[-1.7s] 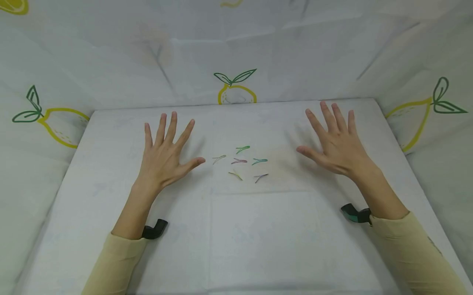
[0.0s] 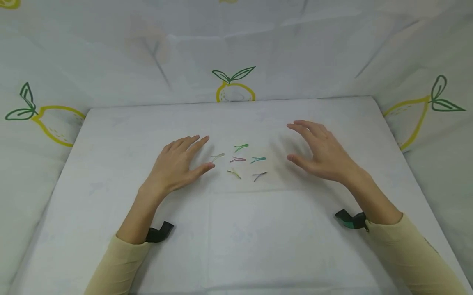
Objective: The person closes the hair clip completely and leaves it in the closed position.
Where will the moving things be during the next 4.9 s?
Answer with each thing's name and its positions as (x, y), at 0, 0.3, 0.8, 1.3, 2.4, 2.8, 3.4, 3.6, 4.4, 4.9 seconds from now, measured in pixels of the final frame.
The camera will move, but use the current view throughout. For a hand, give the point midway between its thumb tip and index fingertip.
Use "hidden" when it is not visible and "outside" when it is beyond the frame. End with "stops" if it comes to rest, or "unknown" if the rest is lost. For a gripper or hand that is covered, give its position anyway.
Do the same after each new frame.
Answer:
left hand: (215, 152) (221, 156) (228, 163) (233, 167) (244, 171) (248, 175) (252, 178) (254, 178) (258, 177) (260, 178)
right hand: (294, 142) (290, 149) (281, 159) (277, 164) (273, 168) (272, 171) stops

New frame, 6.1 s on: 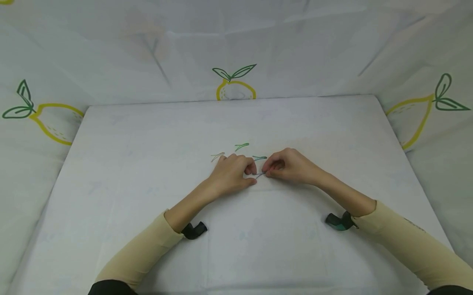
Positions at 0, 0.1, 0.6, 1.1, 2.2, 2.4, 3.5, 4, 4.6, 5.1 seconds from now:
purple snap hair clip: (260, 175) (260, 175) (260, 170) (259, 167) (260, 168) (260, 167) (263, 162) stops
left hand: (261, 179) (261, 179) (260, 174) (259, 170) (258, 169) (259, 169) stops
right hand: (271, 175) (272, 175) (272, 172) (272, 168) (273, 170) (273, 169) (275, 164) stops

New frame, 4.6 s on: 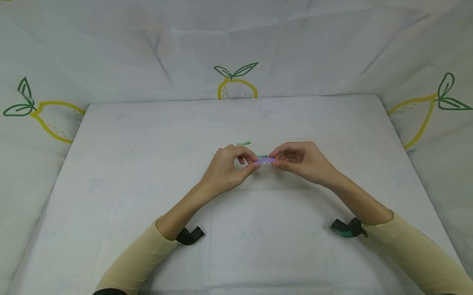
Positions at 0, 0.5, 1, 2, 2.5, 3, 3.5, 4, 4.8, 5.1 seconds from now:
purple snap hair clip: (265, 161) (265, 162) (265, 165) (264, 171) (263, 173) (263, 175) stops
left hand: (263, 165) (263, 166) (262, 169) (261, 174) (261, 176) (260, 176) (261, 178) (260, 177) (254, 175) (250, 174)
right hand: (279, 162) (279, 164) (278, 167) (276, 174) (275, 175) (275, 177) (276, 178) (275, 178) (271, 174) (268, 172)

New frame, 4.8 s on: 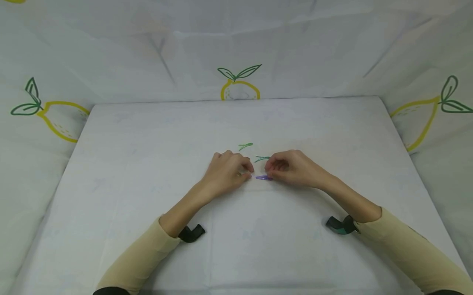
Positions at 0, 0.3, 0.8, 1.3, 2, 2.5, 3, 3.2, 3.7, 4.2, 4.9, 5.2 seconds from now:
yellow snap hair clip: hidden hidden (238, 172) (238, 172) (238, 172) (236, 172) (237, 173) (237, 173) (236, 170) (237, 164) stops
left hand: (257, 176) (253, 175) (243, 167) (239, 168) (238, 170) (239, 169) (237, 172) (236, 172) (236, 170) (236, 165) stops
right hand: (274, 175) (270, 173) (261, 171) (253, 172) (247, 177) (246, 177) (247, 176) (247, 175) (248, 172) (248, 165) stops

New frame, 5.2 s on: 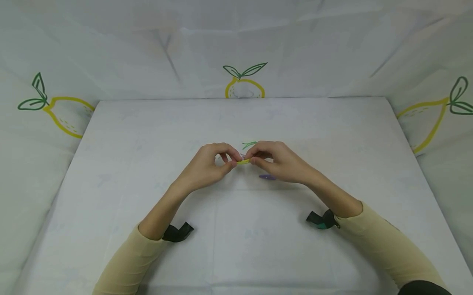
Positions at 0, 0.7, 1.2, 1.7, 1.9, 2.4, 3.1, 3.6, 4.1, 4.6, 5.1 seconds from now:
yellow snap hair clip: (243, 161) (242, 162) (241, 161) (241, 160) (241, 160) (242, 160) (241, 163) (241, 167) (240, 171) (240, 174) (240, 176)
left hand: (242, 163) (244, 165) (243, 163) (243, 164) (243, 164) (241, 165) (238, 167) (238, 171) (235, 175) stops
right hand: (254, 162) (252, 161) (253, 161) (252, 162) (253, 162) (255, 164) (253, 166) (252, 169) (251, 173) (251, 176) (252, 178)

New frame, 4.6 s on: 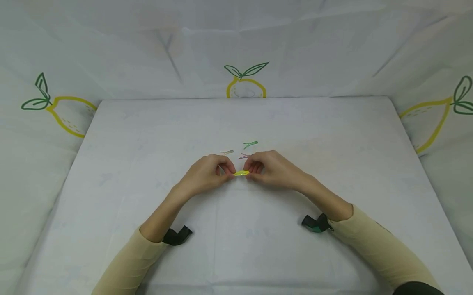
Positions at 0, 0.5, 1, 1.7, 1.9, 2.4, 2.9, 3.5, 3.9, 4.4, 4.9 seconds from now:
left hand: (238, 177) (237, 177) (237, 179) (238, 179) (238, 179) (236, 179) (235, 176) (233, 171) (229, 165) (226, 159) (222, 157)
right hand: (253, 176) (253, 178) (254, 179) (253, 179) (253, 179) (253, 178) (249, 172) (245, 164) (243, 159) (242, 153) (240, 152)

